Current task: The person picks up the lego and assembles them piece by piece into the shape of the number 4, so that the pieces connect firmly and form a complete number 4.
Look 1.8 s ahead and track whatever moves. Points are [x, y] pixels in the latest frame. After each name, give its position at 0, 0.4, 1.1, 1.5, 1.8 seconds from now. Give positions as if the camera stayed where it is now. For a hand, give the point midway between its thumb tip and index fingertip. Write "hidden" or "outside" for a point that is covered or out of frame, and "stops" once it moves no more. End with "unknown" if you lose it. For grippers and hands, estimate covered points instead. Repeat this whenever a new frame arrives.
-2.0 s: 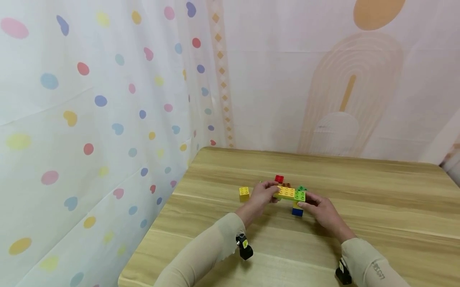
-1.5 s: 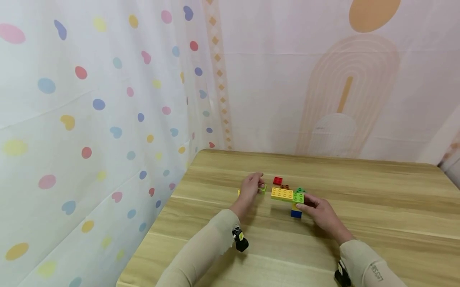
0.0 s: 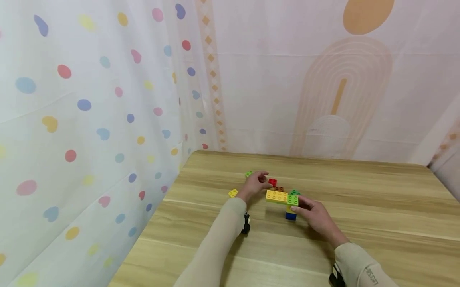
red square lego brick: [272, 183] [272, 183] [272, 182] [271, 172] [273, 168]
left hand: [259, 179] [261, 181] [261, 183] [261, 174] [262, 169]

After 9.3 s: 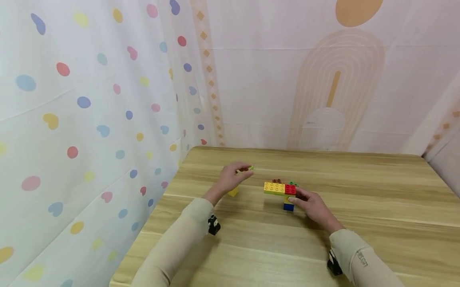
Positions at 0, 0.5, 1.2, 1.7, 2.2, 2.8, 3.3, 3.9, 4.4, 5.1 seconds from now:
yellow square lego brick: [234, 192] [234, 192] [231, 189] [230, 184] [241, 164] [278, 170] [289, 180] [292, 183] stops
left hand: [242, 169] [216, 176] [221, 187] [220, 184] [230, 165] [266, 169] [275, 179] [277, 181] stops

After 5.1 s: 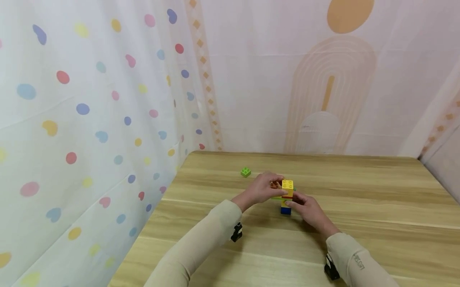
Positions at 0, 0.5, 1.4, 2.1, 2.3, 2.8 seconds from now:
left hand: [276, 187] [276, 187] [276, 187] [277, 189] [276, 189] [241, 156]

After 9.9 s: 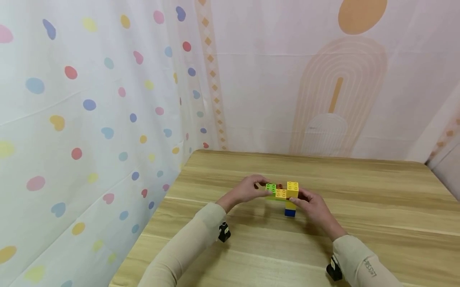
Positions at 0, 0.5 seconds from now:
left hand: [261, 187] [253, 175]

